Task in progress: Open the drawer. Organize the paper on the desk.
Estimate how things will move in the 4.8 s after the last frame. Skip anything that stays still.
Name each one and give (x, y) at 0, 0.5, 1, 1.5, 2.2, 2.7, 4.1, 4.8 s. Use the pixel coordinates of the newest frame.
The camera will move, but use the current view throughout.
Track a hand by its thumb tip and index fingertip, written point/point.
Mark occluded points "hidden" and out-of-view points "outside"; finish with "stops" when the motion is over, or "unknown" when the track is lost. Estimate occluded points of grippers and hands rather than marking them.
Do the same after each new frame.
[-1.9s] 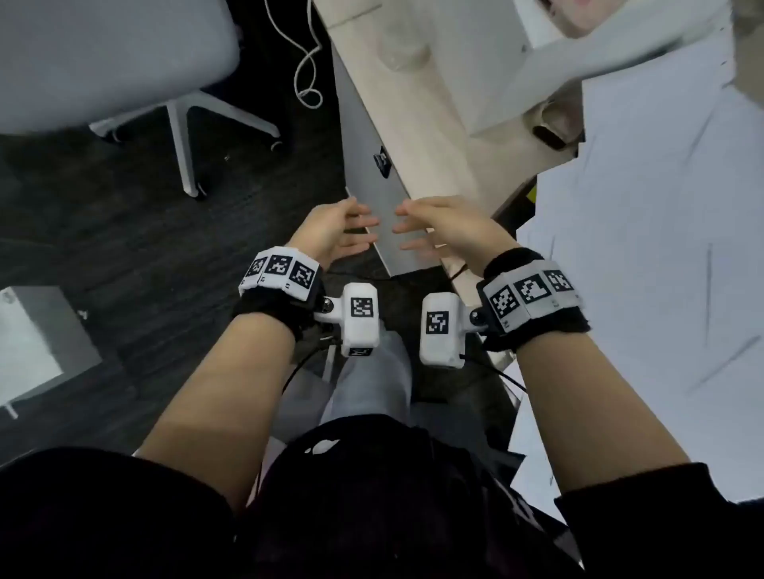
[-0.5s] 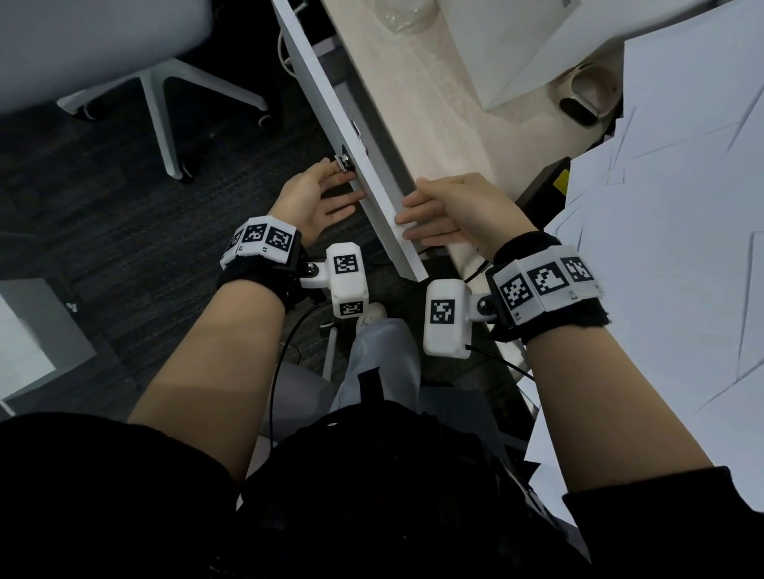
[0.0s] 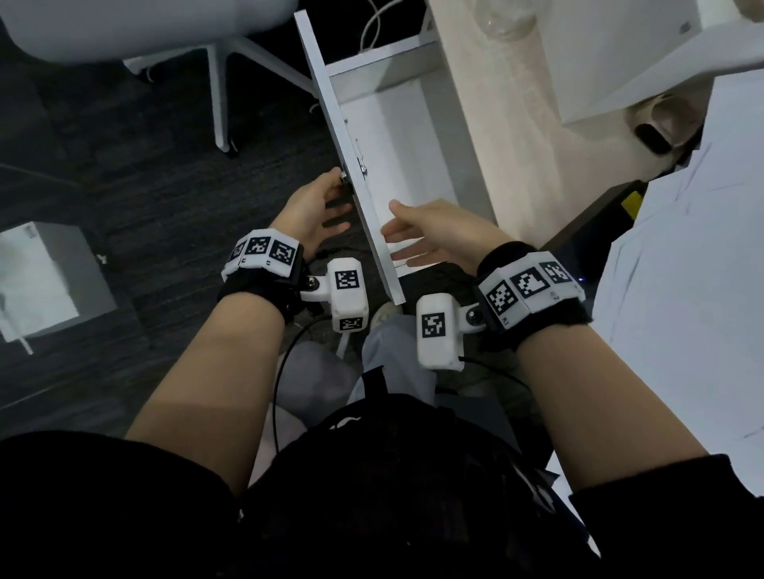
white desk drawer: (400, 161) (380, 178) (361, 178) (360, 179) (488, 429) stops
left hand: (340, 173)/(355, 180) (334, 223)/(308, 202) (272, 243)/(247, 223) (277, 233)/(239, 212) (620, 221)/(624, 201) outside (726, 513)/(757, 517) (750, 521)/outside
right hand: (386, 202)/(380, 235) (350, 219)/(335, 253) (283, 251)/(271, 276) (326, 240)/(317, 263) (660, 297)/(645, 304) outside (720, 562)/outside outside

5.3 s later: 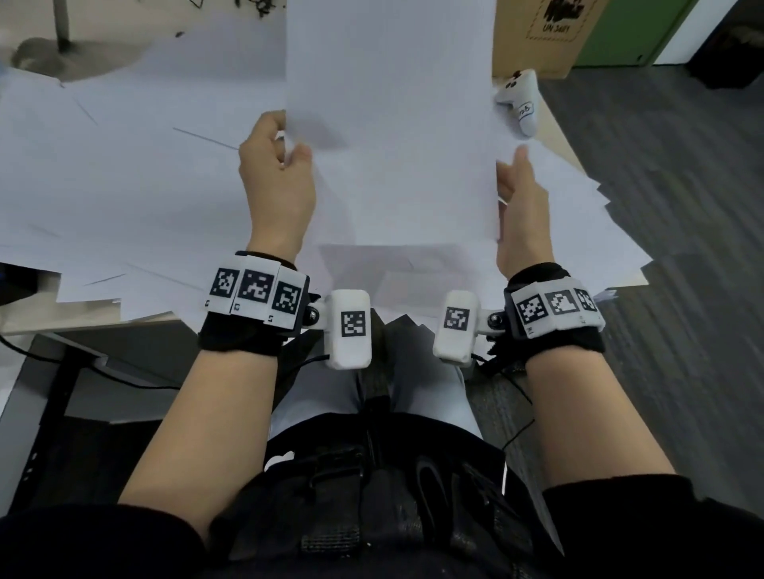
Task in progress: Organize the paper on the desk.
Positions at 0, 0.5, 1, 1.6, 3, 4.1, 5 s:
stack of white paper sheets: (392, 119) (538, 205) (538, 253) (546, 180) (335, 109) (280, 114) (284, 117)
left hand: (302, 151)/(311, 122) (434, 208)/(415, 193) (449, 246)/(420, 209) (439, 203)/(424, 191) (233, 121)/(237, 139) (190, 152)/(181, 147) (194, 107)/(183, 118)
right hand: (517, 149)/(479, 160) (564, 259)/(577, 257) (575, 286)/(587, 299) (564, 250)/(577, 231) (391, 162)/(398, 147) (332, 131)/(332, 124) (340, 136)/(342, 132)

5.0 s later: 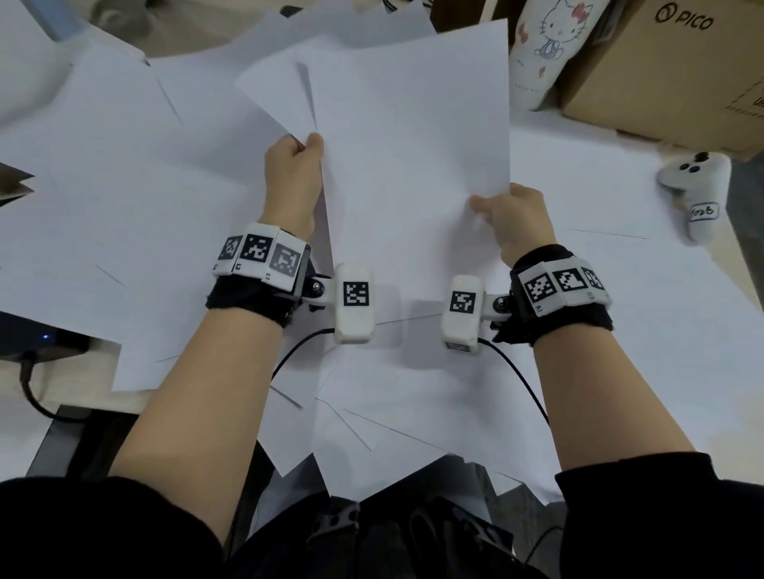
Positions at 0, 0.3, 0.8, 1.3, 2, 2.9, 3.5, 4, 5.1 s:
stack of white paper sheets: (415, 173) (400, 170) (360, 281) (370, 295) (395, 190) (381, 178) (344, 244) (341, 231) (312, 242)
left hand: (312, 141)/(299, 161) (268, 152)/(264, 174) (261, 274)/(278, 270) (289, 310)/(291, 274) (254, 202)/(231, 189) (142, 247)/(142, 224) (197, 299)/(140, 271) (180, 301)/(176, 257) (175, 293)/(177, 266)
right hand: (474, 205)/(474, 195) (475, 198)/(477, 195) (465, 268)/(473, 277) (463, 275)/(470, 289) (487, 237)/(531, 207) (438, 236)/(441, 231) (397, 271)/(396, 277) (399, 265)/(405, 273) (384, 251)/(385, 251)

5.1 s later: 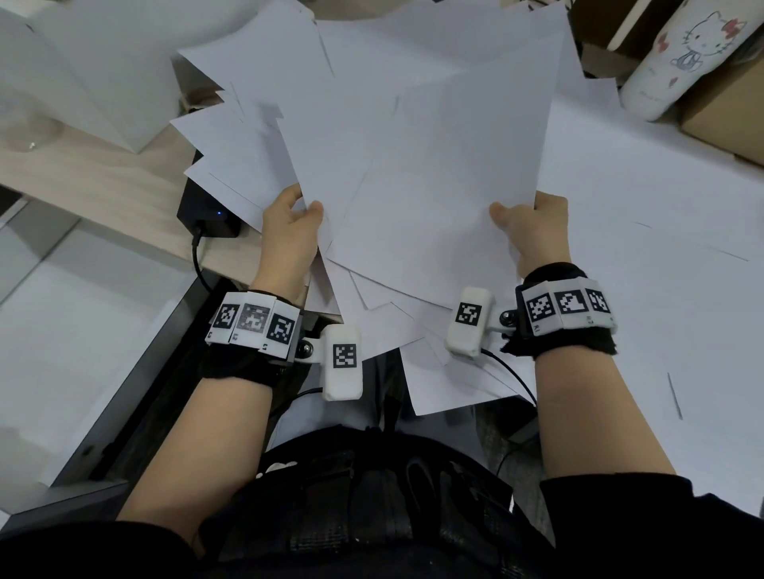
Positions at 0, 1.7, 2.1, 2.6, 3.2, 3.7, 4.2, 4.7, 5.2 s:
stack of white paper sheets: (436, 185) (444, 166) (431, 205) (454, 219) (608, 123) (669, 180) (655, 187) (594, 273) (589, 276)
left hand: (316, 204)/(322, 182) outside (308, 116)/(321, 90) (384, 219)/(354, 204) (462, 122)/(447, 88) (553, 134)/(549, 135) (518, 161)/(534, 170) (454, 262)/(419, 240) (457, 258)/(452, 230)
right hand: (491, 210)/(497, 206) (539, 252)/(535, 244) (534, 227)/(526, 231) (515, 247)/(511, 222) (662, 212)/(678, 174) (698, 251)/(713, 221) (642, 267)/(666, 255) (620, 314)/(627, 312) (615, 319)/(625, 314)

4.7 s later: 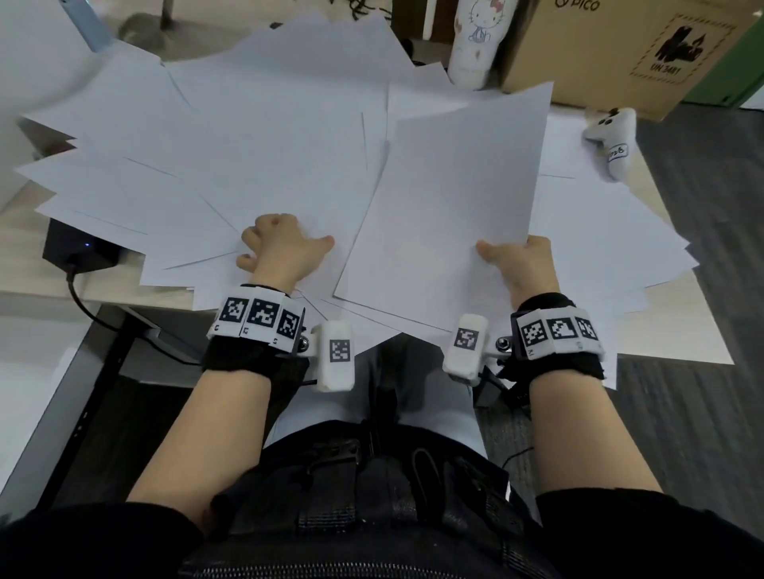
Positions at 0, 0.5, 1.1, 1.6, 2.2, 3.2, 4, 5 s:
stack of white paper sheets: (448, 215) (445, 219) (451, 209) (439, 202) (406, 148) (353, 95) (340, 92) (356, 163)
left hand: (328, 237)/(297, 227) (327, 231)/(318, 209) (327, 255)/(313, 221) (320, 236)/(332, 226) (278, 154)/(298, 131) (265, 76)/(272, 86) (249, 144)/(259, 128) (243, 195)/(244, 209)
right hand: (475, 242)/(484, 240) (474, 248)/(483, 243) (476, 241)/(491, 242) (467, 234)/(481, 231) (441, 189)/(443, 184) (408, 164)/(410, 146) (372, 166)/(383, 149) (383, 208)/(391, 206)

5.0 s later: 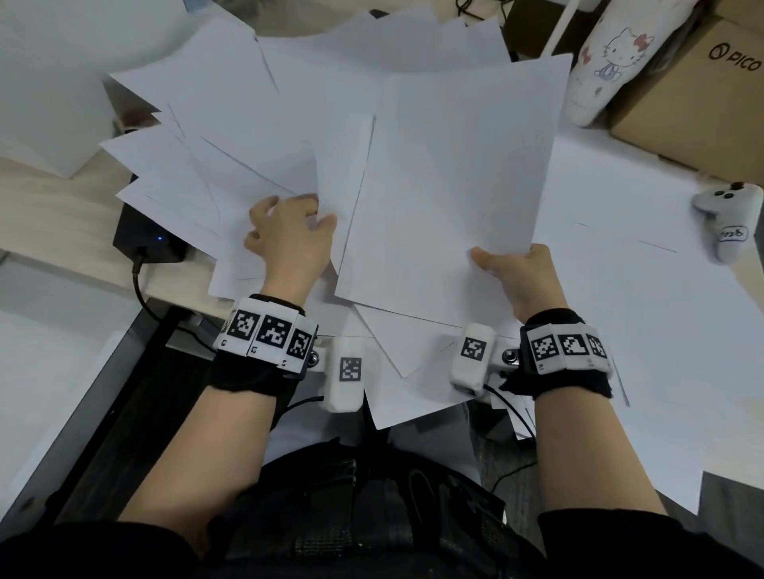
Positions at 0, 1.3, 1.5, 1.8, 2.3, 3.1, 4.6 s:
stack of white paper sheets: (451, 197) (441, 150) (466, 154) (529, 155) (553, 167) (570, 179) (576, 237)
left hand: (329, 212)/(327, 228) (359, 126)/(298, 73) (380, 131)/(340, 84) (426, 117)/(403, 83) (477, 166)/(449, 177) (459, 178)/(468, 195) (505, 186)/(512, 187)
right hand: (470, 251)/(478, 249) (497, 214)/(504, 209) (522, 221)/(538, 199) (572, 232)/(579, 197) (558, 259)/(567, 233) (568, 263)/(582, 252) (602, 272)/(610, 268)

